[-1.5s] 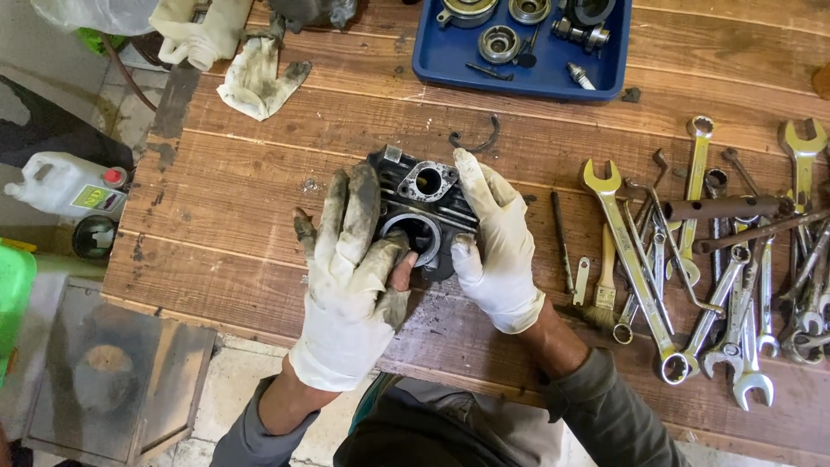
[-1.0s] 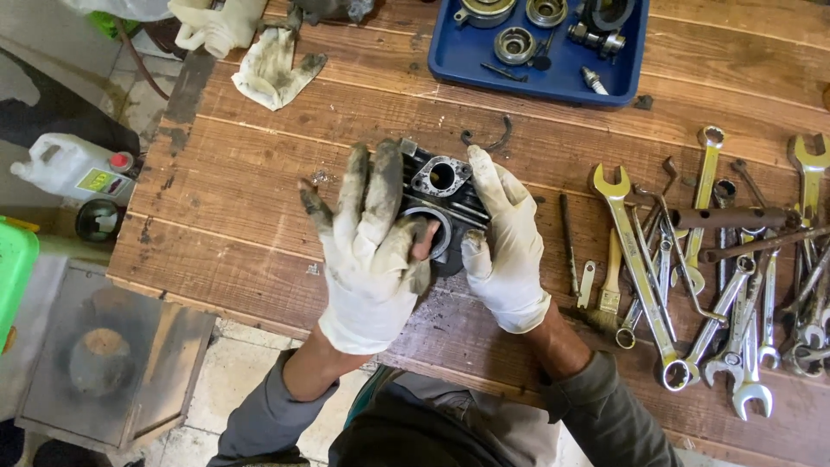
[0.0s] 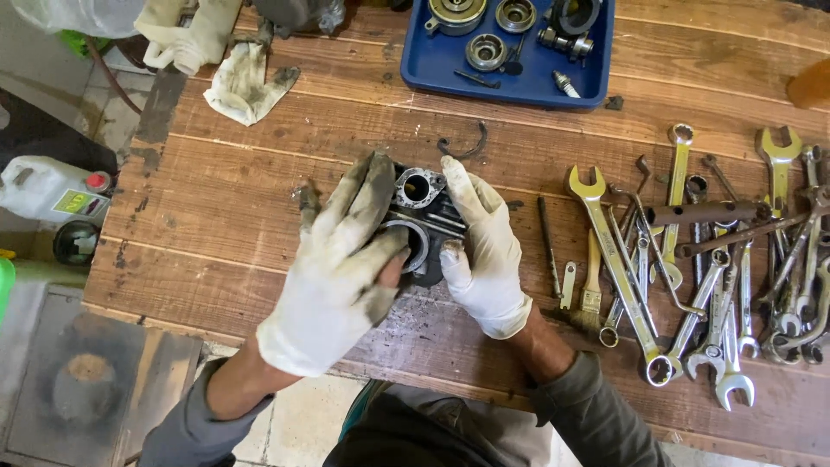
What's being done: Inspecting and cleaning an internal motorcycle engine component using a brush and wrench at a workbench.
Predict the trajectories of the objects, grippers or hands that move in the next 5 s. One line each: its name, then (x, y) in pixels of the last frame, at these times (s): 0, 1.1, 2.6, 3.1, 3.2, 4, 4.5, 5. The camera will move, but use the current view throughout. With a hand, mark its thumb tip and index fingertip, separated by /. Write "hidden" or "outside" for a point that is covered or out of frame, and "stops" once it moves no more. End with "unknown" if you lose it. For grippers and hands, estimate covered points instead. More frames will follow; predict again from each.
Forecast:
black metal engine cylinder head: (410, 218) (408, 183) (471, 198) (466, 196) (466, 195) (458, 197) stops
left hand: (403, 252)/(404, 242) (378, 136)/(394, 119) (475, 195)/(482, 131) (475, 187)/(498, 147) (478, 186)/(498, 147) (460, 226)/(434, 131) (469, 237)/(464, 137) (447, 240)/(457, 161)
right hand: (447, 248)/(451, 170) (458, 192)/(457, 140) (491, 220)/(498, 158) (477, 232)/(491, 163) (476, 232)/(490, 162) (469, 237)/(492, 171) (471, 239)/(490, 172) (474, 238)/(480, 167)

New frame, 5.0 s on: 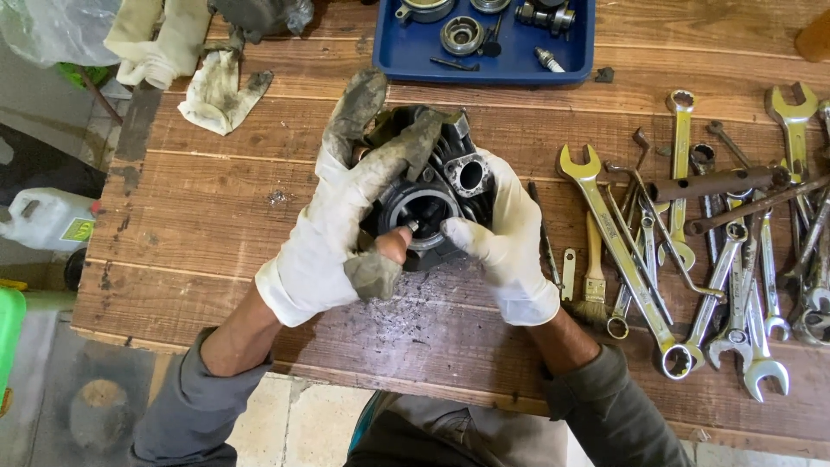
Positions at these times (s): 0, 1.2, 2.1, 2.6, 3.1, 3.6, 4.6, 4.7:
black metal engine cylinder head: (428, 188) (452, 158) (434, 169) (445, 153) (463, 139) (462, 139) (397, 211) (389, 213)
left hand: (413, 229)/(415, 139) (445, 172)/(439, 73) (408, 184)/(419, 80) (431, 136)/(439, 86) (451, 152)/(480, 121) (485, 106)/(465, 24) (422, 283)/(364, 224) (418, 283)/(355, 220)
right hand: (447, 226)/(455, 149) (479, 179)/(477, 136) (459, 201)/(463, 137) (474, 174)/(468, 128) (499, 159)/(485, 122) (499, 165)/(487, 121) (443, 211)/(435, 155) (436, 211)/(427, 155)

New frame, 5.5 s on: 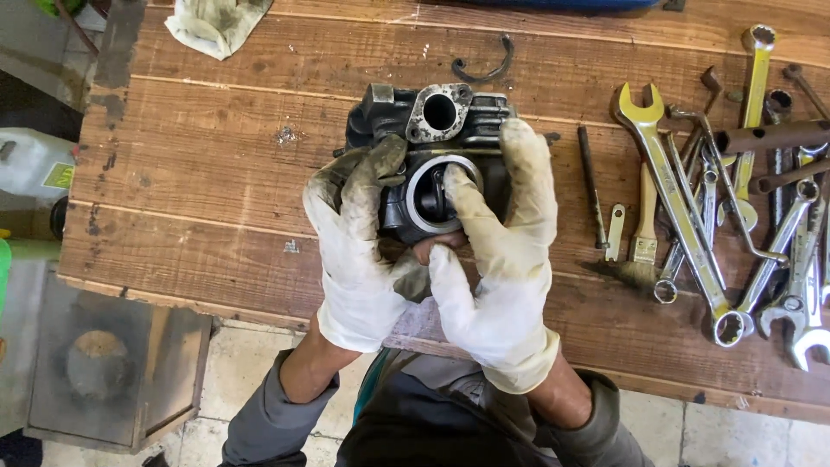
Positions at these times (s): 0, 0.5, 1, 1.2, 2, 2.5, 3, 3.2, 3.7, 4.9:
black metal engine cylinder head: (431, 158) (433, 158) (438, 158) (438, 162) (423, 185) (422, 197) (422, 195) (420, 194) (423, 195) (431, 190)
left hand: (446, 253)/(385, 152) (442, 248)/(384, 153) (441, 245)/(390, 155) (441, 250)/(388, 156) (429, 257)/(383, 185) (417, 253)/(377, 196) (398, 234)/(364, 191) (412, 250)/(370, 197) (408, 247)/(365, 192) (446, 264)/(386, 180)
right hand: (441, 253)/(450, 177) (443, 249)/(448, 197) (444, 285)/(457, 226) (447, 288)/(457, 230) (415, 305)/(428, 251) (393, 309)/(424, 245) (386, 301)/(421, 239) (387, 297)/(423, 236) (389, 297)/(429, 228) (422, 301)/(418, 254)

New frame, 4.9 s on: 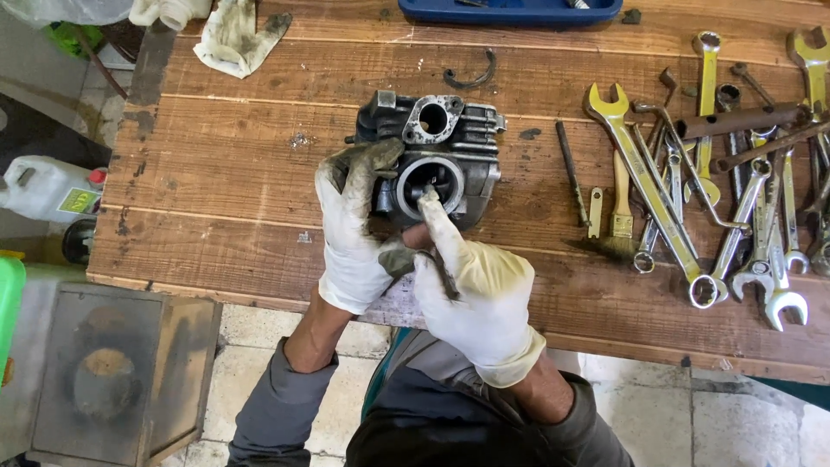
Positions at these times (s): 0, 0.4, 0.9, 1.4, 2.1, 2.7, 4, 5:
black metal engine cylinder head: (428, 158) (430, 154) (437, 150) (458, 163) (469, 173) (475, 174) (462, 175) (460, 168)
left hand: (443, 223)/(391, 151) (431, 223)/(369, 144) (452, 207)/(392, 136) (484, 228)/(435, 163) (350, 188)/(304, 139) (400, 128)/(430, 118) (446, 137)/(442, 117) (439, 116)/(432, 106)
right hand: (424, 253)/(419, 209) (429, 232)/(437, 163) (498, 208)/(521, 166) (494, 212)/(537, 148) (505, 200)/(550, 131) (549, 180)/(556, 139) (502, 214)/(468, 203) (472, 228)/(465, 193)

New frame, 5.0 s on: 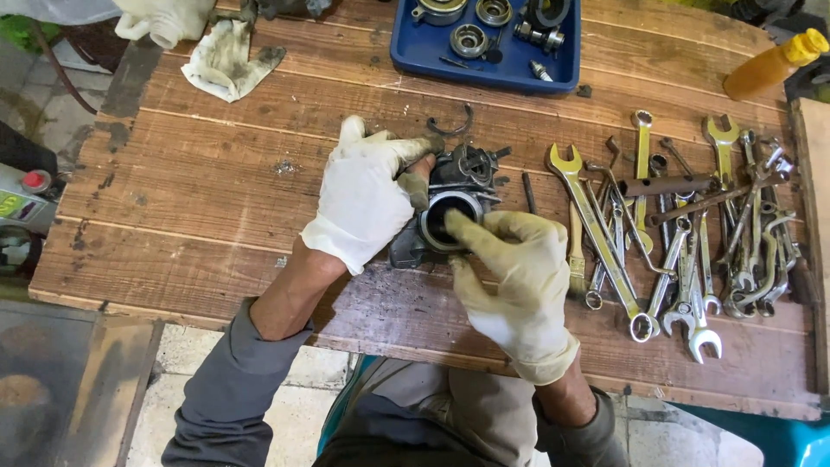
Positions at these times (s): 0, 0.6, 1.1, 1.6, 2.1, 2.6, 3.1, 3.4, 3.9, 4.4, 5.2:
black metal engine cylinder head: (447, 208) (449, 207) (448, 205) (448, 205) (450, 205) (454, 207) (453, 209) (452, 202) (466, 195) (465, 201) (460, 199)
left hand: (432, 161)/(426, 151) (432, 162)/(427, 150) (434, 161)/(431, 156) (437, 164)/(432, 157) (438, 189)/(444, 143) (444, 221)/(453, 147) (452, 217)/(451, 149) (432, 185)/(449, 157) (450, 164)/(467, 139) (431, 177)/(446, 147) (422, 225)/(474, 203)
right hand: (456, 262)/(453, 231) (459, 285)/(453, 227) (442, 280)/(447, 231) (492, 271)/(478, 227) (468, 255)/(505, 188) (474, 264)/(508, 197) (472, 262)/(507, 193) (470, 248)/(507, 180) (486, 235)/(519, 175) (483, 236)/(517, 174) (484, 240)/(520, 185)

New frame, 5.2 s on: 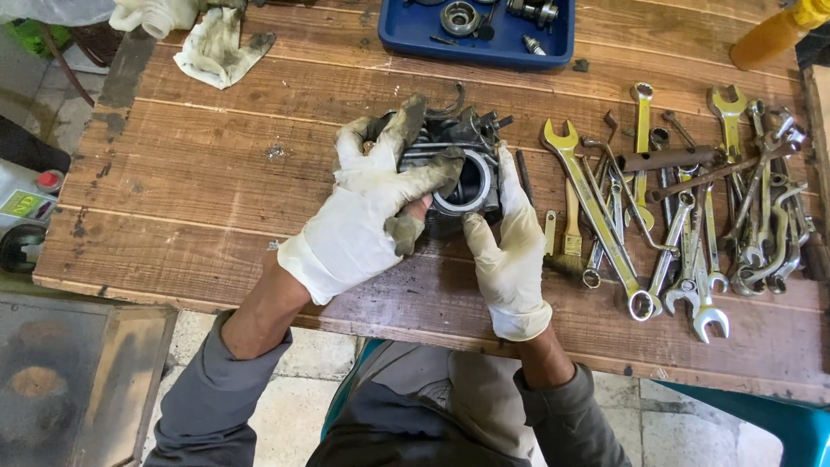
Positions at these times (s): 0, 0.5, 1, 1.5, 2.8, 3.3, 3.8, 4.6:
left hand: (406, 199)/(457, 175) (408, 193)/(459, 164) (419, 190)/(447, 165) (461, 175)/(431, 105) (436, 209)/(462, 178) (449, 202)/(466, 195) (447, 206)/(456, 184) (467, 196)/(437, 134)

